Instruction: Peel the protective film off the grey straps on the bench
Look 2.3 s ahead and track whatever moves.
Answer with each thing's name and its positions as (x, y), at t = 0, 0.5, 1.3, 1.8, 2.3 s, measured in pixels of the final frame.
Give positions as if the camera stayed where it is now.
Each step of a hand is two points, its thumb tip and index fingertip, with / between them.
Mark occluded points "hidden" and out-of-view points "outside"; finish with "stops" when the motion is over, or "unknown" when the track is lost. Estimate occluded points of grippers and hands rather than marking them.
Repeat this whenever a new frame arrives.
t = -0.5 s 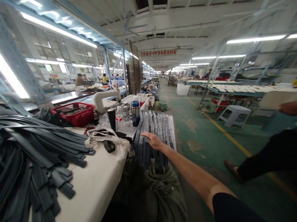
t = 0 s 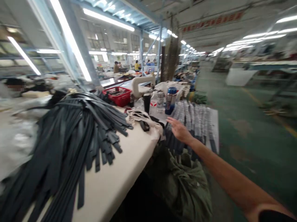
grey strap: hidden hidden (45, 211) (77, 190) (109, 164)
right hand: (171, 129)/(163, 122) (120, 141)/(116, 139) outside (79, 192)/(80, 192) (113, 171)/(112, 169)

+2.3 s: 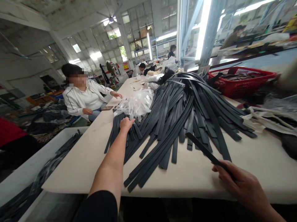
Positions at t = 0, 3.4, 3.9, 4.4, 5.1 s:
grey strap: (213, 159) (188, 159) (178, 158) (218, 182) (210, 213)
clear plastic film sleeve: (132, 116) (161, 131) (165, 138) (172, 140) (174, 144)
left hand: (134, 120)/(131, 120) (75, 155)/(78, 157) (180, 183)/(179, 173) (182, 171)/(181, 176) (196, 186)/(194, 186)
right hand: (217, 169)/(215, 167) (183, 156)/(181, 157) (180, 163)/(175, 163) (222, 192)/(213, 196) (213, 221)/outside

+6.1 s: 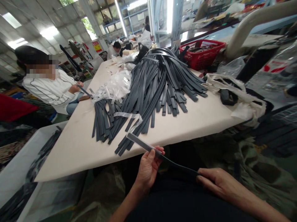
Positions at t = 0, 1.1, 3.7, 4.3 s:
grey strap: (176, 165) (181, 160) (205, 186) (192, 170)
clear plastic film sleeve: (138, 122) (152, 129) (192, 178) (192, 175)
left hand: (154, 150)/(157, 149) (192, 167)/(195, 163) (187, 158)/(182, 150) (182, 173)/(185, 161)
right hand: (197, 177)/(205, 189) (193, 170)/(191, 177) (293, 195)/(270, 185) (192, 135)/(181, 138)

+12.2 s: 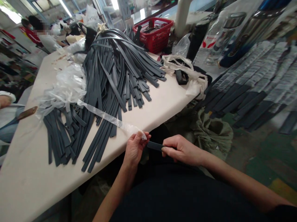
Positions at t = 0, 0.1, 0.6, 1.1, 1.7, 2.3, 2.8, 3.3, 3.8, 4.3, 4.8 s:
grey strap: (157, 147) (155, 148) (161, 142) (159, 143) (159, 143) (158, 144) (158, 146) (158, 142) (172, 146) (174, 148) (174, 148)
clear plastic film sleeve: (110, 118) (112, 119) (115, 119) (116, 118) (115, 118) (116, 120) (116, 119) (114, 122) (114, 124) (119, 132) (128, 128)
left hand: (141, 131)/(144, 134) (144, 131)/(146, 133) (148, 133)/(148, 134) (147, 133)/(148, 134) (148, 134)/(148, 135) (149, 134)/(149, 135) (149, 134)/(150, 135) (151, 136)/(151, 137) (150, 138)/(151, 138) (163, 143)/(163, 140) (169, 145)/(168, 142)
right hand: (162, 148)/(165, 156) (162, 152)/(166, 160) (165, 146)/(165, 153) (162, 146)/(163, 154) (162, 146)/(164, 154) (162, 148)/(165, 156) (162, 150)/(166, 157) (162, 146)/(164, 153) (182, 148)/(184, 154) unknown

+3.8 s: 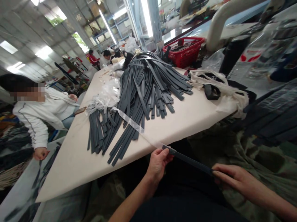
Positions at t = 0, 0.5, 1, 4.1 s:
grey strap: (195, 164) (197, 167) (197, 168) (184, 197)
clear plastic film sleeve: (138, 129) (141, 137) (150, 135) (171, 191)
left hand: (170, 149)/(171, 150) (184, 158)/(184, 156) (191, 162)/(190, 159) (155, 143)/(158, 139)

